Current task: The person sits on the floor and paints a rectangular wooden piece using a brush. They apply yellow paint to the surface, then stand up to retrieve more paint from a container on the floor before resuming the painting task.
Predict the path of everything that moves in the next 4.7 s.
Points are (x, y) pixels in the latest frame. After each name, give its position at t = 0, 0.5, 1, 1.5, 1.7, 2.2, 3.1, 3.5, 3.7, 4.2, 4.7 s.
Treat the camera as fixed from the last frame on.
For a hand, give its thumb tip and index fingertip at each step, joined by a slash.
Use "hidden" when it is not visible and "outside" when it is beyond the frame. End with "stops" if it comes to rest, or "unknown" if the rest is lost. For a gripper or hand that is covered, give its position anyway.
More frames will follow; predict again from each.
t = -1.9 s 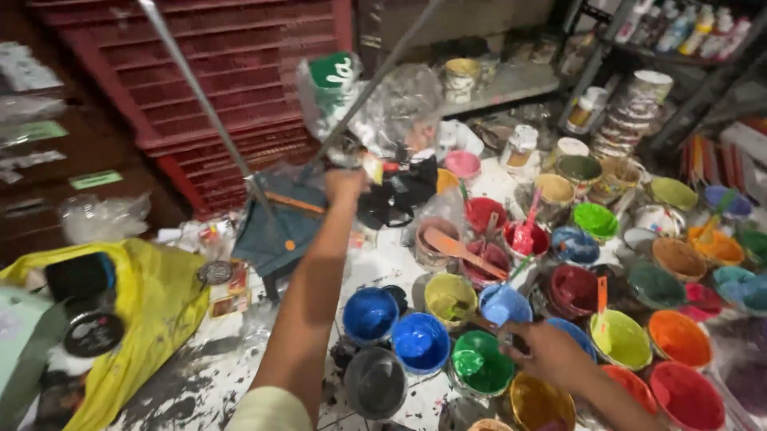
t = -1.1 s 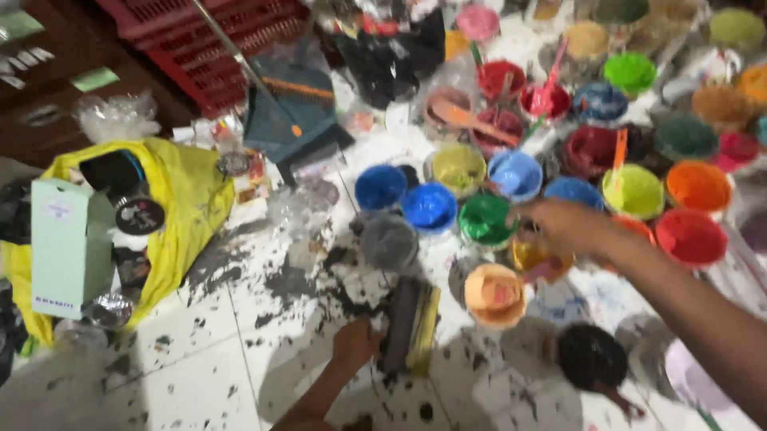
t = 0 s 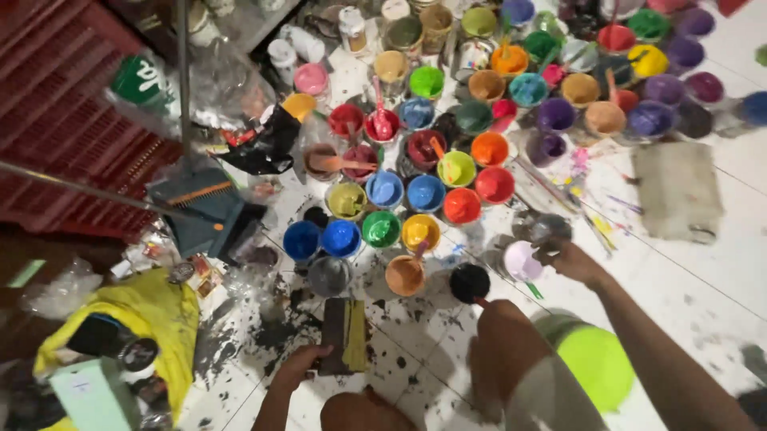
gray squeegee with yellow paint: (344, 336) (421, 336) (594, 194) (763, 34) outside outside outside outside outside outside outside
small metal paint scraper: (545, 253) (651, 391) outside outside outside hidden hidden outside outside outside outside
left hand: (333, 344)/(331, 353) (413, 371)/(409, 385) (565, 253)/(538, 242) (698, 125)/(629, 133) (756, 118)/(709, 117) outside outside outside outside outside outside
right hand: (551, 262)/(532, 247) (643, 397)/(635, 387) outside outside outside outside outside outside outside outside outside

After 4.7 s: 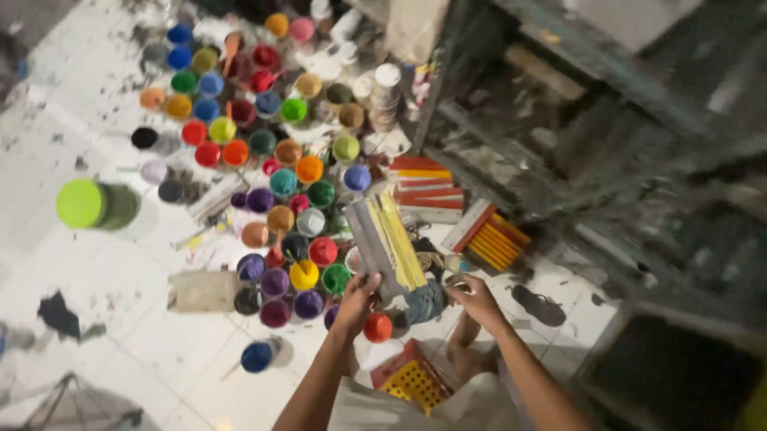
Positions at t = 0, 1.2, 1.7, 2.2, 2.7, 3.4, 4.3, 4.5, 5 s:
gray squeegee with yellow paint: (385, 244) (336, 242) (336, 242) (338, 245) (356, 262) (370, 271) (386, 269) (382, 264) (373, 264)
small metal paint scraper: (457, 286) (409, 276) (416, 231) (418, 236) (429, 244) (410, 278) (413, 280) (412, 278) (401, 285)
left hand: (383, 278)/(382, 271) (341, 263)/(338, 254) (338, 262)/(335, 254) (338, 264)/(331, 255) (358, 284)/(351, 269) (368, 287)/(376, 282) (385, 280)/(394, 279) (382, 280)/(390, 280) (374, 272)/(377, 285)
right hand: (446, 287)/(445, 282) (406, 280)/(407, 268) (418, 225)/(419, 222) (420, 237)/(423, 232) (432, 239)/(440, 230) (412, 279)/(412, 281) (406, 284)/(409, 277) (407, 282)/(410, 277) (407, 289)/(405, 285)

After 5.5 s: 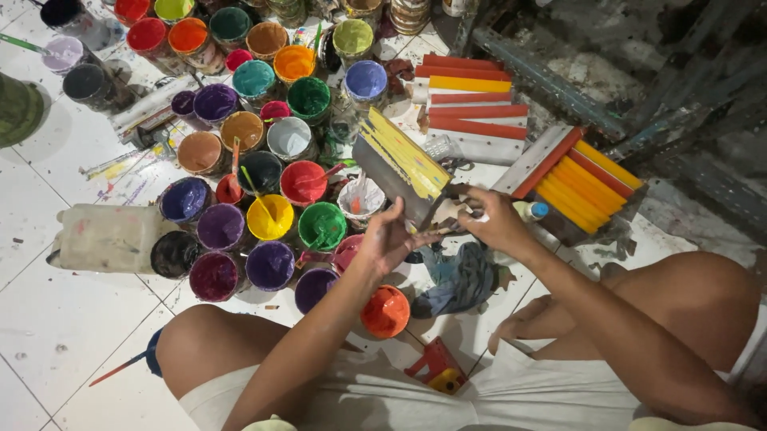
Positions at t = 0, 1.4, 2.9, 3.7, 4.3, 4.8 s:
gray squeegee with yellow paint: (401, 166) (443, 198) (424, 203) (425, 201) (422, 199) (422, 195)
small metal paint scraper: (455, 206) (527, 169) (489, 180) (455, 212) (437, 231) (430, 243)
left hand: (399, 192)/(413, 204) (416, 211)/(423, 210) (389, 200)/(393, 217) stops
right hand: (457, 217)/(456, 206) (522, 171)/(527, 154) (487, 189)/(491, 176) (448, 212)/(448, 199) (430, 231)/(431, 218) (422, 244)/(424, 231)

